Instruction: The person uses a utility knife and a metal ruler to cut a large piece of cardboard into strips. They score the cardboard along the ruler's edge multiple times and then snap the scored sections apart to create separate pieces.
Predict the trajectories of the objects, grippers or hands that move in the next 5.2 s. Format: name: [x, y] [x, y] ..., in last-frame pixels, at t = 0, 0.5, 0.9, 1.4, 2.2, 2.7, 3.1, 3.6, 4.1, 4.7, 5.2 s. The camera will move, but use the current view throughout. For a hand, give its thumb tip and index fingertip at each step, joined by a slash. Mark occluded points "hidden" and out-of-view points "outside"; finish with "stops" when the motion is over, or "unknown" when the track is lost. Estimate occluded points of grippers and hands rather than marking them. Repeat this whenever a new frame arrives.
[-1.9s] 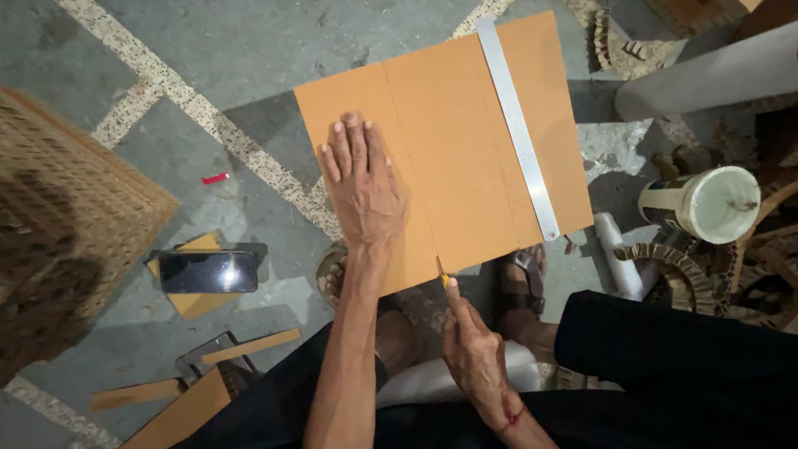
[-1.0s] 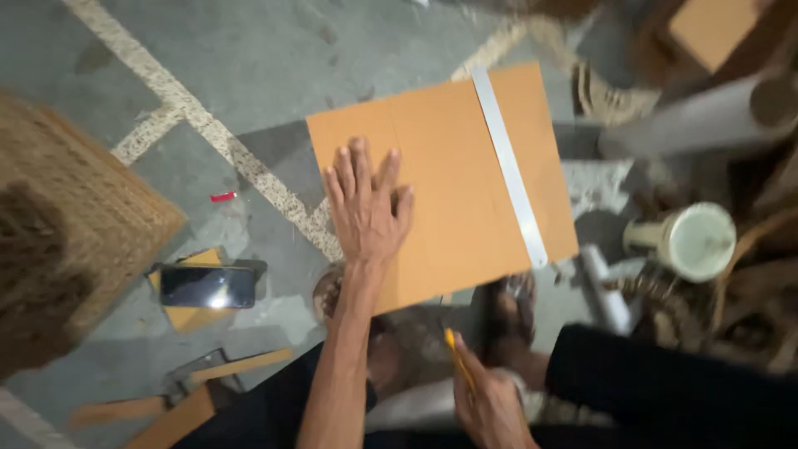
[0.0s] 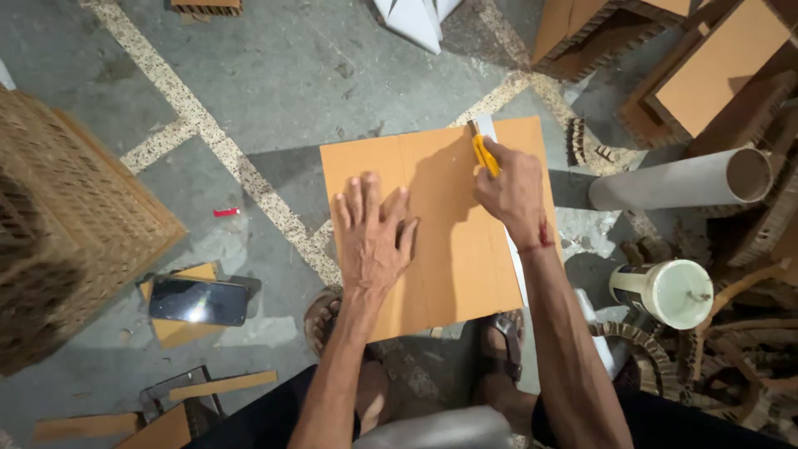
yellow utility knife: [486, 156] [480, 151] [493, 220] [507, 317] [499, 338] [501, 341] [546, 319] [493, 249] [460, 264] [452, 261] [463, 308]
metal ruler: [505, 218] [505, 218] [505, 218] [505, 218] [505, 218] [505, 218] [505, 218] [481, 205] [440, 216] [433, 217] [432, 221]
left hand: [414, 223]/[401, 189] [440, 333]/[434, 230] [444, 328]/[435, 233] [448, 323]/[439, 234] [446, 325]/[439, 233] [449, 323]/[438, 233] [455, 320]/[440, 232] [453, 324]/[434, 224] [434, 258]/[432, 213] [430, 249]/[429, 210] [436, 258]/[429, 215]
right hand: [486, 168]/[485, 135] [478, 169]/[477, 151] [494, 232]/[492, 203] [502, 326]/[507, 295] [494, 349]/[504, 324] [500, 358]/[509, 328] [534, 326]/[549, 317] [484, 249]/[493, 235] [446, 262]/[457, 250] [436, 265]/[449, 247] [446, 308]/[458, 295]

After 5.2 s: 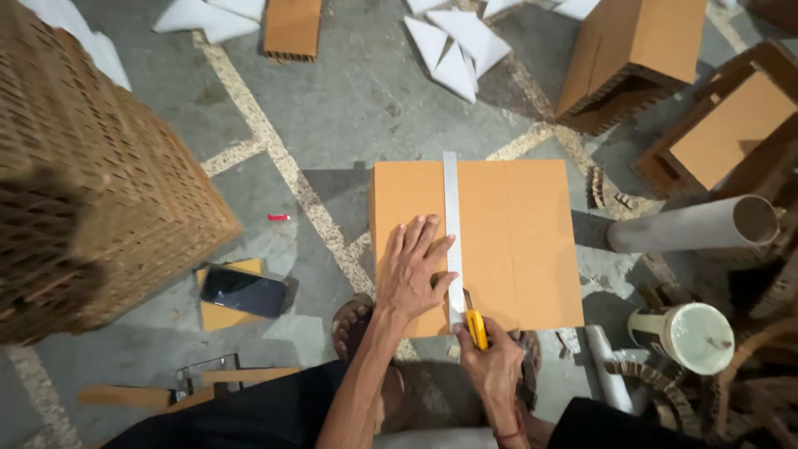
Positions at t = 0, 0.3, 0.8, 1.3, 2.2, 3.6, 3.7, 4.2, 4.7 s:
yellow utility knife: [476, 329] [482, 348] [481, 355] [478, 361] stops
right hand: [460, 327]/[472, 317] [459, 335]/[464, 340] [458, 334]/[458, 344] stops

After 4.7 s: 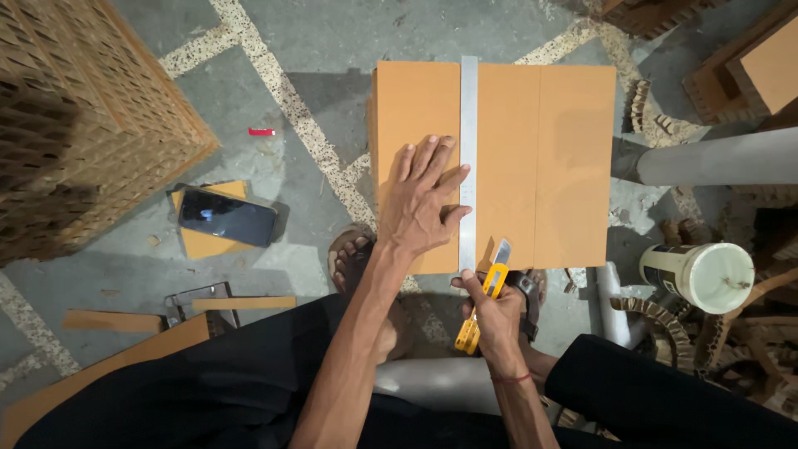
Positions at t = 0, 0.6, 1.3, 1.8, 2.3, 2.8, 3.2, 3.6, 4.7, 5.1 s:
left hand: [468, 212]/[468, 169] [468, 211]/[466, 167] [467, 211]/[467, 168] [467, 210]/[466, 167] [466, 211]/[466, 167] [466, 211]/[466, 167] [465, 210]/[465, 167] [464, 211]/[464, 166] [438, 199]/[443, 179] [451, 167]/[458, 99]

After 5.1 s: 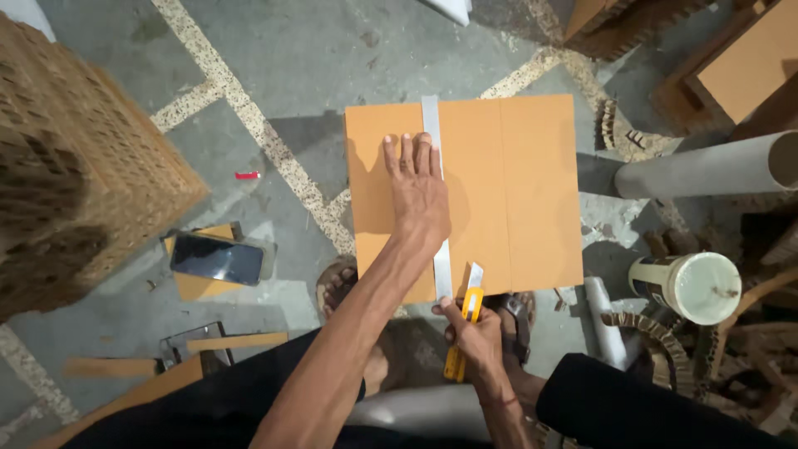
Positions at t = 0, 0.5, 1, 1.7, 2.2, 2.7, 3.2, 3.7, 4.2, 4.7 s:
left hand: [429, 202]/[429, 140] [426, 209]/[432, 139] [432, 236]/[429, 143] [447, 239]/[444, 142] [445, 240]/[440, 145] stops

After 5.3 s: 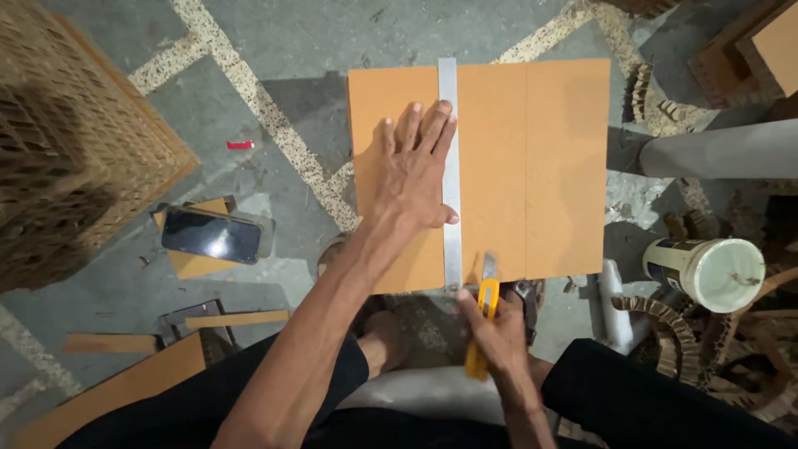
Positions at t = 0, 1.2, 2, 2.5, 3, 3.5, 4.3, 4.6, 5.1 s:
yellow utility knife: [484, 313] [474, 113] [475, 120] [478, 165] [481, 246] [482, 302] [484, 330] [480, 356] [480, 270]
right hand: [461, 293]/[458, 310] [466, 113]/[476, 87] [467, 117]/[474, 93] [475, 165]/[478, 140] [479, 247]/[480, 223] [481, 307]/[483, 281] [484, 336]/[485, 308] [480, 357]/[479, 345] [453, 268]/[476, 249]

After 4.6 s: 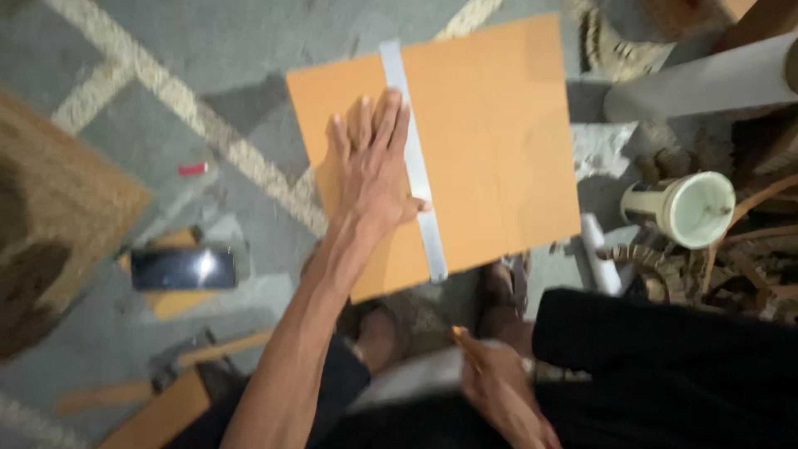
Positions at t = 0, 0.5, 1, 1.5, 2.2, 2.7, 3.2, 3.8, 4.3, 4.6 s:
yellow utility knife: [466, 345] [450, 262] [522, 221] [473, 174] [426, 92] [433, 103] [453, 219] [452, 308] [455, 324] [444, 168]
metal ruler: [415, 161] [408, 168] [500, 137] [516, 140] stops
left hand: [423, 214]/[400, 104] [417, 220]/[395, 113] [415, 223]/[386, 112] [422, 212]/[418, 161] [411, 262]/[407, 157] [424, 272]/[412, 187] [417, 260]/[413, 187] [427, 268]/[411, 189] [426, 304]/[407, 192] [422, 304]/[411, 200]
right hand: [466, 346]/[464, 334] [423, 266]/[443, 242] [500, 216]/[509, 211] [466, 176]/[477, 144] [417, 88]/[419, 70] [423, 93]/[423, 87] [444, 210]/[443, 189] [452, 310]/[449, 285] [455, 324]/[454, 296] [436, 167]/[447, 137]

